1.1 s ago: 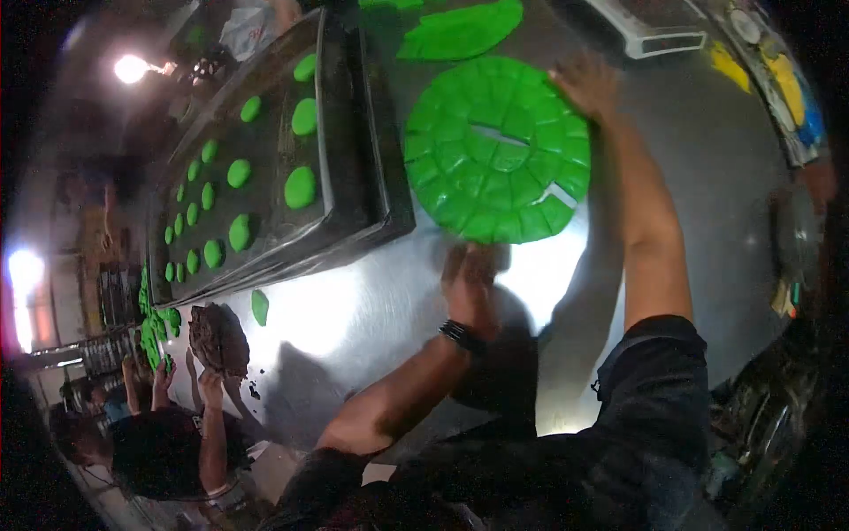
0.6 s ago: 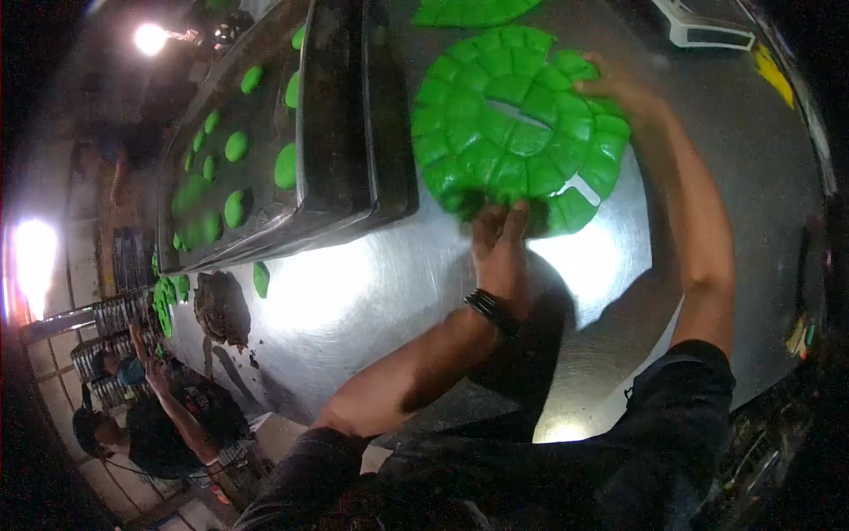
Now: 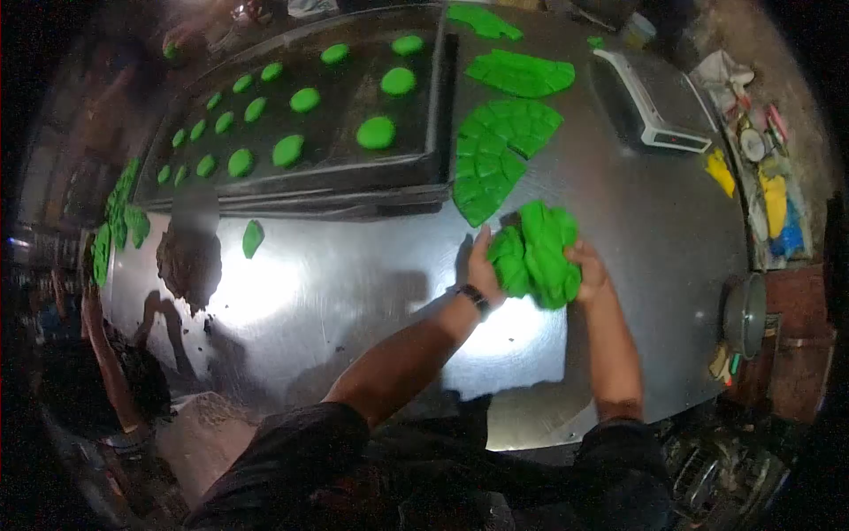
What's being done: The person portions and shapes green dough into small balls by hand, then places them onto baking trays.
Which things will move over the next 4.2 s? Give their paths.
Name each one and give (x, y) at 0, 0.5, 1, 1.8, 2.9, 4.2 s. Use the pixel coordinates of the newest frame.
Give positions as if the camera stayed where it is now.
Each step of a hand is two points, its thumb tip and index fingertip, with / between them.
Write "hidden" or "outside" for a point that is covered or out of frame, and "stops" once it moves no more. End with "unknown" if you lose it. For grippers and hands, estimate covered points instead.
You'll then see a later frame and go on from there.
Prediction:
segmented green dough slab: (535, 255) (320, 278) (335, 260) (331, 248) stops
small green dough piece: hidden hidden (469, 265) (223, 414) (194, 367) (226, 401)
left hand: (483, 226)/(514, 229) (235, 243)/(273, 242) (303, 281)/(289, 264) (200, 390)/(214, 379) (184, 363)/(194, 353) (207, 369)/(235, 377)
right hand: (566, 251)/(546, 226) (376, 272)/(382, 254) (467, 280)/(474, 266) (214, 426)/(218, 422) (219, 267)/(221, 264) (230, 411)/(222, 401)

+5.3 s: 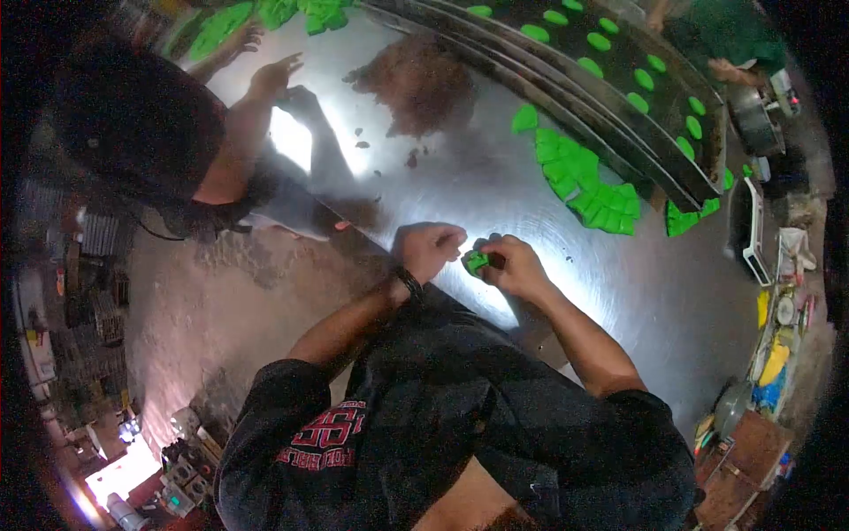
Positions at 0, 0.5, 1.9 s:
left hand: (458, 234)/(459, 231) (444, 204)/(456, 211) (472, 271)/(471, 263)

